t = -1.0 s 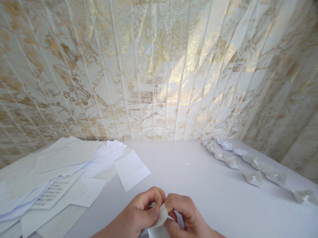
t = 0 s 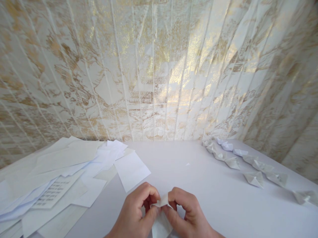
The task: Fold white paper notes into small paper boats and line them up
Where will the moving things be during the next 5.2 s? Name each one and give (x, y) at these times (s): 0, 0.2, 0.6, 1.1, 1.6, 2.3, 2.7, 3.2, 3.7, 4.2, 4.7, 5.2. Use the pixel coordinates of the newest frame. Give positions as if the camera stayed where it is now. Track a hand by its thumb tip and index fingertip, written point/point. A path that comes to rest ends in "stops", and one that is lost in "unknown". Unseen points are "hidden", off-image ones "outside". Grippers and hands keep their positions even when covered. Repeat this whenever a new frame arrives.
folded white paper note: (162, 218) (162, 218) (164, 220) (162, 219) (162, 192) (163, 199) (164, 197) (162, 203) (163, 213) (166, 210) (163, 207) (159, 205)
left hand: (157, 204)/(156, 207) (158, 201)/(156, 208) (162, 203)/(163, 209) (159, 201)/(153, 213) (156, 192)/(160, 186) (162, 201)/(150, 211) (164, 199)/(156, 203) (161, 197)/(152, 208) (164, 206)/(155, 219) (164, 203)/(157, 212) (160, 194)/(151, 195) (171, 213)/(162, 200)
right hand: (166, 205)/(165, 215) (167, 202)/(166, 208) (166, 201)/(168, 203) (169, 203)/(163, 211) (169, 203)/(164, 210) (168, 195)/(170, 204) (167, 200)/(172, 211) (166, 201)/(173, 212) (166, 204)/(166, 206) (171, 194)/(176, 206) (172, 194)/(178, 205) (167, 194)/(171, 204)

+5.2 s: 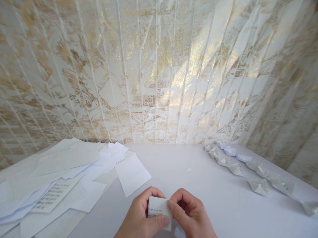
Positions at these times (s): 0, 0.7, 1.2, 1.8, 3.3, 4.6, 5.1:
folded white paper note: (160, 212) (159, 200) (154, 204) (158, 201) (158, 203) (159, 204) (161, 207)
left hand: (173, 221)/(163, 207) (167, 209)/(162, 202) (163, 203)/(151, 206) (154, 199)/(150, 192) (151, 202)/(153, 212) (151, 204)/(166, 201) (154, 208)/(167, 203)
right hand: (168, 201)/(173, 212) (168, 202)/(173, 213) (162, 213)/(172, 221) (171, 206)/(175, 218) (174, 207)/(172, 210) unknown

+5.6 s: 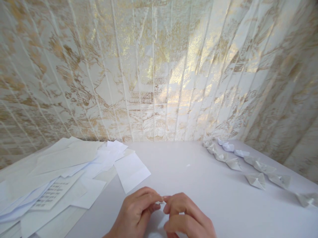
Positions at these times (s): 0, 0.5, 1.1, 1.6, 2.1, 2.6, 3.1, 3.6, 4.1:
folded white paper note: (160, 201) (159, 214) (158, 215) (156, 197) (161, 195) stops
left hand: (154, 203)/(167, 204) (158, 212)/(165, 222) (163, 214)/(166, 224) (156, 186)/(157, 181) (158, 203)/(161, 189) (158, 199)/(161, 192) (155, 194)/(160, 196) (155, 192)/(157, 192) (159, 199)/(161, 189)

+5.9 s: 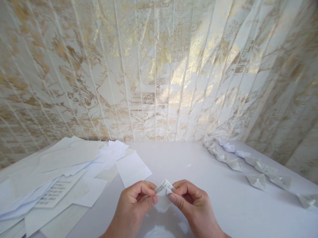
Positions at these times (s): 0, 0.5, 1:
left hand: (158, 197)/(154, 203) (161, 196)/(152, 195) (166, 199)/(161, 203)

